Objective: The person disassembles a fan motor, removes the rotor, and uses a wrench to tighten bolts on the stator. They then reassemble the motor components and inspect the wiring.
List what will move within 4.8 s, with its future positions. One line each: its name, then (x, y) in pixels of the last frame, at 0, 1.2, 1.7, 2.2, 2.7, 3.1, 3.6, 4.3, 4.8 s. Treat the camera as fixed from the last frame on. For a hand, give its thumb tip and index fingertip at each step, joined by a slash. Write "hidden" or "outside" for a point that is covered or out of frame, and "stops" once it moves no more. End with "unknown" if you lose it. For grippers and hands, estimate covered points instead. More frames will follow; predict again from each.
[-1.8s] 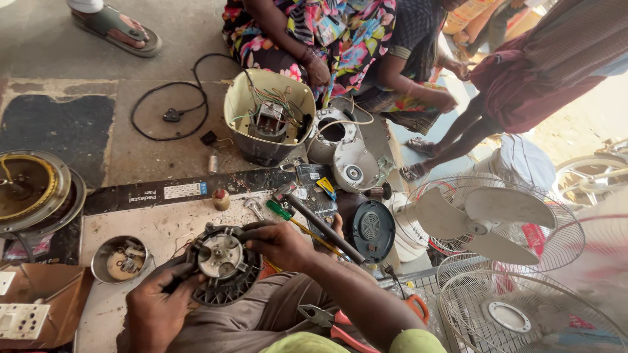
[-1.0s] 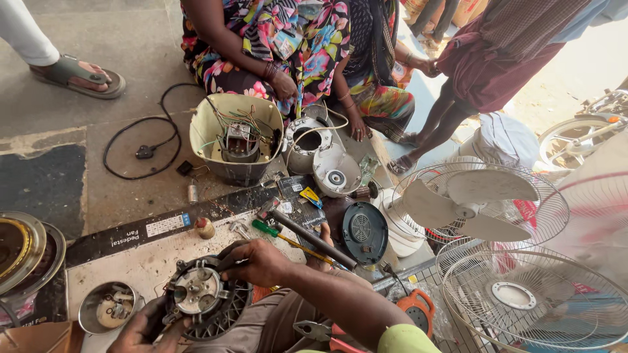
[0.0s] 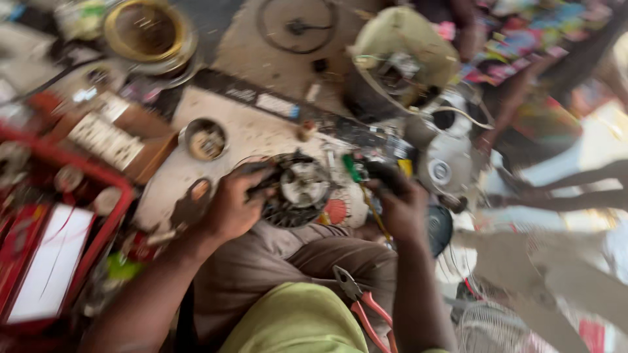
round black and silver motor: (297, 187) (293, 195) (312, 183) (312, 174) (298, 186) (304, 187) stops
silver combination wrench: (331, 165) (331, 165) (347, 157) (361, 149) (422, 168) (384, 170) (360, 162) (343, 179) hidden
left hand: (269, 191)/(275, 173) (265, 203)/(266, 186) (286, 194)/(285, 174) (290, 178)/(292, 165) (288, 183)/(291, 169) (280, 188)/(281, 173) (275, 194)/(274, 182) stops
right hand: (364, 185)/(367, 165) (367, 157)/(362, 147) (319, 172)/(321, 169) (358, 164)/(357, 158) (408, 167)/(405, 164) (411, 157)/(407, 156) (378, 144)/(374, 141) (329, 191)/(326, 182) (331, 196)/(332, 187)

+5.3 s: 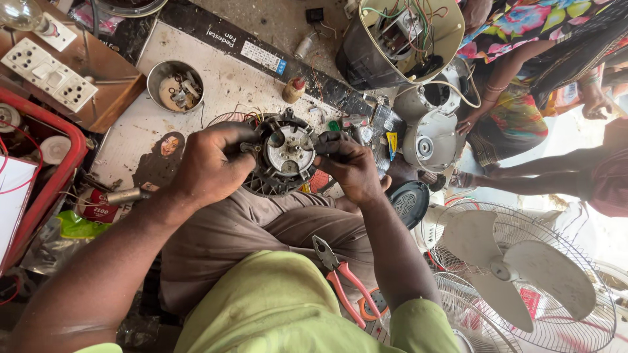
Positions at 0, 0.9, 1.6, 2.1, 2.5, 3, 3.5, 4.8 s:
left hand: (250, 154)/(256, 137) (287, 183)/(287, 117) (285, 180)/(304, 124) (284, 180)/(300, 122) (286, 180)/(300, 121) stops
right hand: (316, 162)/(316, 151) (308, 163)/(309, 152) (308, 169)/(310, 158) (308, 173)/(312, 157) (309, 169)/(310, 156) (307, 165)/(308, 153) (308, 162)/(311, 150) (308, 159)/(314, 146)

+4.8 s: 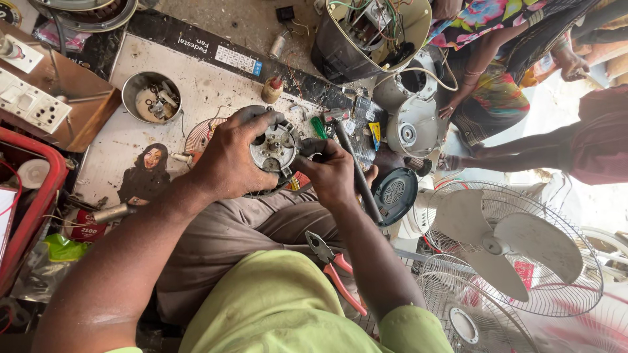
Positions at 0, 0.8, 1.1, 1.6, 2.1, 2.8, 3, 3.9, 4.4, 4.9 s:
round black and silver motor: (273, 151) (264, 153) (270, 153) (243, 141) (270, 150) stops
silver combination wrench: hidden hidden (349, 191) (389, 103) (324, 129) (291, 192) (319, 208) (323, 128) (315, 214) (331, 144)
left hand: (275, 174)/(279, 114) (266, 177)/(268, 117) (276, 180)/(274, 107) (358, 136)/(363, 131) (279, 186)/(268, 112) (282, 186)/(268, 110) (284, 182)/(268, 104) (285, 182)/(273, 113) (280, 184)/(271, 108) (280, 183)/(271, 112)
right hand: (293, 155)/(298, 141) (279, 148)/(284, 137) (363, 131)/(369, 130) (419, 80)/(409, 71) (329, 106)/(332, 93) (295, 215)/(292, 209) (333, 224)/(329, 211) (332, 120)/(344, 99) (320, 229)/(316, 217) (334, 146)/(334, 144)

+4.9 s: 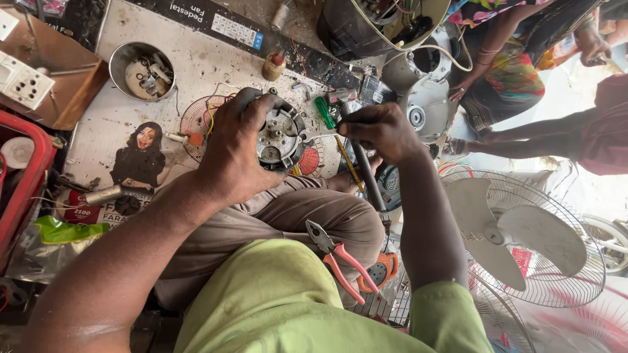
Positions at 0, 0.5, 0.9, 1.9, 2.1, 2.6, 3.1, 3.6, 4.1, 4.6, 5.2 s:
silver combination wrench: (336, 130) (286, 186) (338, 155) (337, 163) (331, 153) (330, 138) (279, 188) (335, 151) (278, 182) (338, 147) (301, 200)
left hand: (281, 171)/(272, 95) (286, 176)/(276, 96) (271, 175)/(287, 102) (268, 171)/(287, 103) (265, 174)/(287, 101) (264, 174)/(290, 102) (273, 174)/(282, 96) (272, 174)/(286, 95) (271, 173)/(282, 98) (267, 174)/(286, 95) (269, 170)/(285, 90)
right hand: (339, 133)/(339, 130) (293, 179)/(288, 186) (341, 160)/(338, 163) (347, 167)/(344, 167) (334, 153)/(335, 152) (337, 139)/(335, 137) (285, 194)/(278, 191) (341, 149)/(338, 152) (279, 203)/(274, 188) (339, 148)/(340, 145) (304, 198)/(297, 195)

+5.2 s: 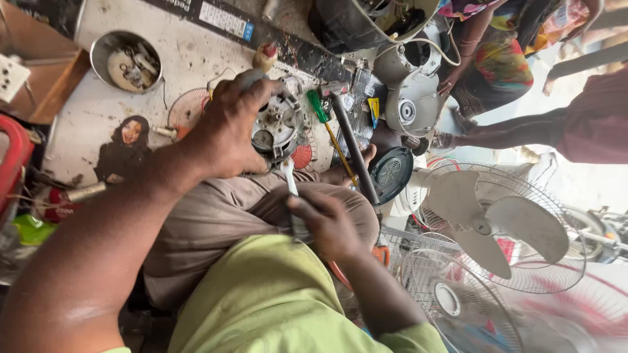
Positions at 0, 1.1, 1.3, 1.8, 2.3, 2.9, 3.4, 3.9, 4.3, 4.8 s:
silver combination wrench: (293, 196) (319, 182) (335, 156) (311, 164) (332, 160) (272, 176) (332, 151) (276, 175) (329, 162) (322, 147)
right hand: (296, 194)/(289, 192) (327, 184)/(321, 173) (341, 161)/(336, 161) (292, 168)/(296, 156) (338, 167)/(331, 159) (272, 189)/(266, 168) (331, 153)/(327, 148) (282, 157)/(270, 163) (335, 172)/(330, 166) (321, 142)/(322, 147)

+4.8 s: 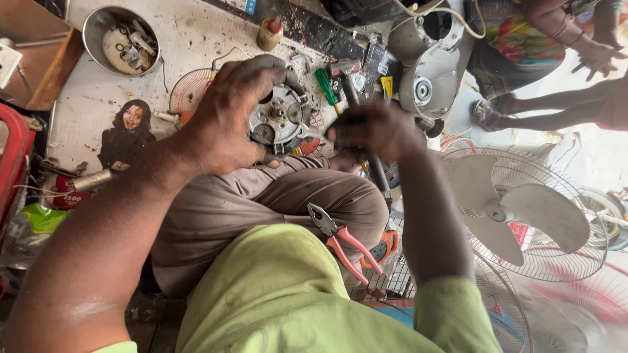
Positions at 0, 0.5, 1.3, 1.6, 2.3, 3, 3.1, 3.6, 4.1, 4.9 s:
round black and silver motor: (277, 115) (277, 109) (272, 115) (269, 113) (267, 114) (278, 108) (277, 111) (270, 112) (260, 99) (263, 118)
silver combination wrench: (330, 137) (333, 172) (331, 122) (315, 160) (331, 156) (323, 137) (322, 140) (314, 164) (283, 149) (318, 138)
left hand: (273, 161)/(282, 75) (283, 149)/(288, 58) (273, 158)/(277, 80) (272, 154)/(274, 76) (258, 148)/(279, 78) (311, 114)/(288, 90) (308, 116)/(286, 90) (302, 99)/(274, 87) (291, 75)/(252, 58) (305, 104)/(286, 73)
right hand: (329, 133)/(330, 138) (332, 178)/(327, 168) (327, 128)/(320, 117) (294, 169)/(290, 148) (335, 161)/(329, 148) (327, 139)/(328, 135) (327, 141)/(329, 140) (323, 155)/(312, 157) (306, 120)/(272, 119) (325, 144)/(318, 135)

